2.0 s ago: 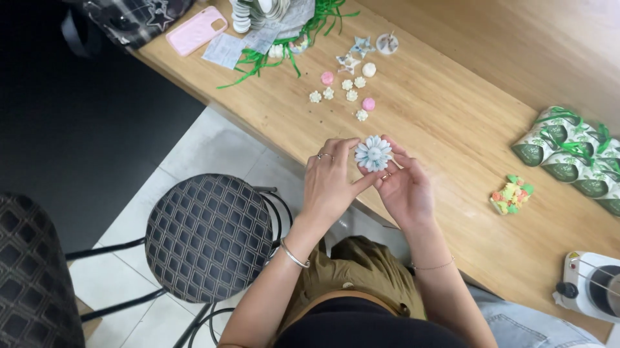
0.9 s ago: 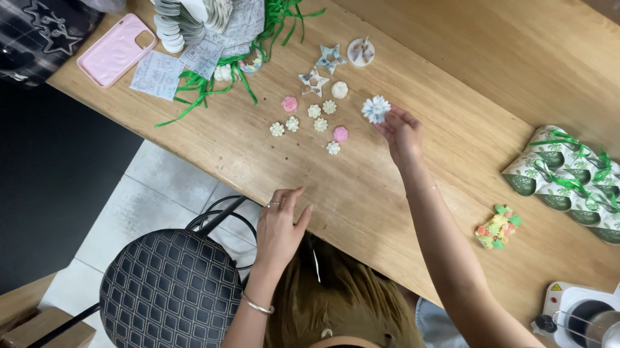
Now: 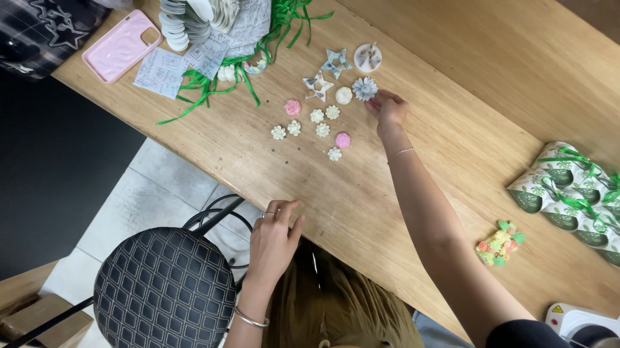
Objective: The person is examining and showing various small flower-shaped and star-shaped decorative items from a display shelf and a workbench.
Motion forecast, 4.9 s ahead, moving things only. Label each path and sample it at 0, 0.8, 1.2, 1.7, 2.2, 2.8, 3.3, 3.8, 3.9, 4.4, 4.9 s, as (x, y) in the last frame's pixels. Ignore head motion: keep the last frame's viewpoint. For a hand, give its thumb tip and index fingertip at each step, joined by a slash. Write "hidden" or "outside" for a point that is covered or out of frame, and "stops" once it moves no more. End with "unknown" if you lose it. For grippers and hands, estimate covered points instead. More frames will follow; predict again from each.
left hand: (302, 218)/(295, 203) (293, 212)/(285, 202) (243, 278)/(232, 268) outside outside outside outside outside outside outside outside
right hand: (382, 95)/(380, 90) (364, 140)/(355, 131) (288, 187)/(280, 180) outside outside outside outside outside outside outside outside

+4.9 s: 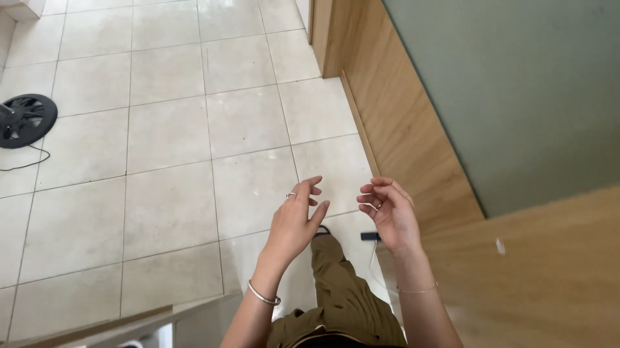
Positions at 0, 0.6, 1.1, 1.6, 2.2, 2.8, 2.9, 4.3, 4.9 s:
left hand: (328, 204)/(319, 180) (286, 19)/(272, 3) outside outside outside outside outside outside outside
right hand: (381, 189)/(376, 181) (329, 16)/(325, 13) outside outside outside outside outside outside outside

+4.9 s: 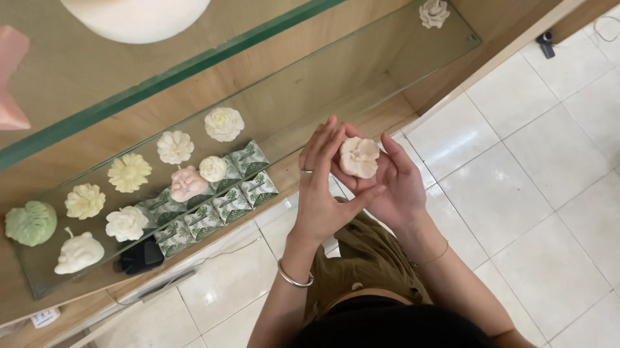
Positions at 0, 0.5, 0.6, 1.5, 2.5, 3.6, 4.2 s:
pale peach flower-shaped candle: (358, 157) (392, 148) (408, 139) outside outside outside outside
left hand: (380, 186)/(339, 126) (402, 164)/(383, 133) (411, 144)/(397, 131) outside outside outside outside
right hand: (386, 137)/(344, 127) (434, 150)/(385, 140) (445, 158)/(403, 138) outside outside outside outside

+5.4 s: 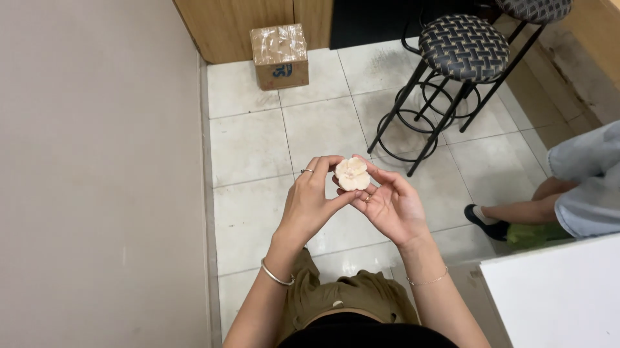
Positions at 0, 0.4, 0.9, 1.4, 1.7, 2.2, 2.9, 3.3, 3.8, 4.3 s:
pale peach flower-shaped candle: (353, 174) (335, 70) outside outside outside outside outside outside outside outside
left hand: (358, 194)/(340, 162) (339, 75)/(325, 55) outside outside outside outside outside outside outside outside
right hand: (382, 171)/(354, 157) (359, 68)/(338, 63) outside outside outside outside outside outside outside outside

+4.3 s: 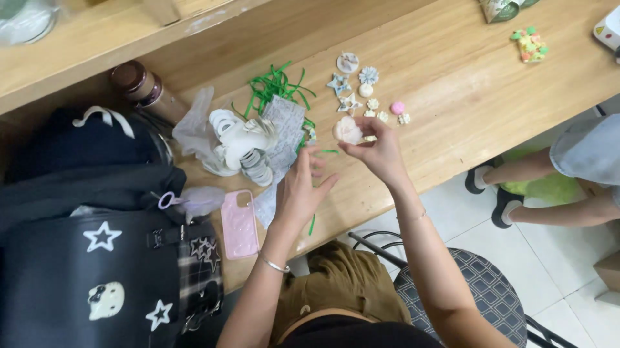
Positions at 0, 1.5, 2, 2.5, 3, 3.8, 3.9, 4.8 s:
pale peach flower-shaped candle: (349, 130) (333, 76) (325, 73) (325, 73) hidden hidden hidden hidden
left hand: (338, 178)/(316, 148) (312, 208)/(306, 202) (297, 212)/(291, 207) outside outside outside outside outside
right hand: (341, 145)/(351, 122) (328, 81)/(341, 60) (328, 132)/(325, 132) (202, 284)/(196, 293) outside outside outside outside

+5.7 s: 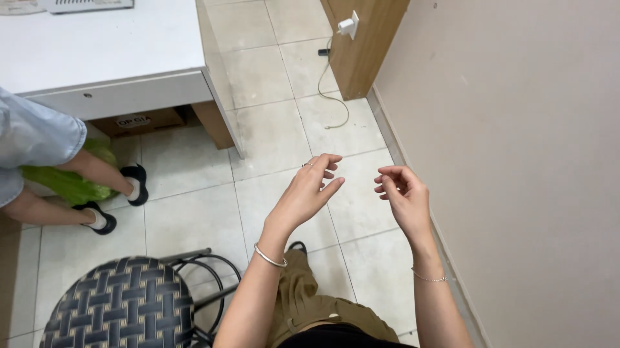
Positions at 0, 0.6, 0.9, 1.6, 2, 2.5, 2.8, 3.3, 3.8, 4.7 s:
left hand: (343, 179)/(339, 160) (316, 29)/(310, 19) outside outside outside outside outside outside outside outside
right hand: (384, 177)/(379, 172) (372, 23)/(368, 23) outside outside outside outside outside outside outside outside

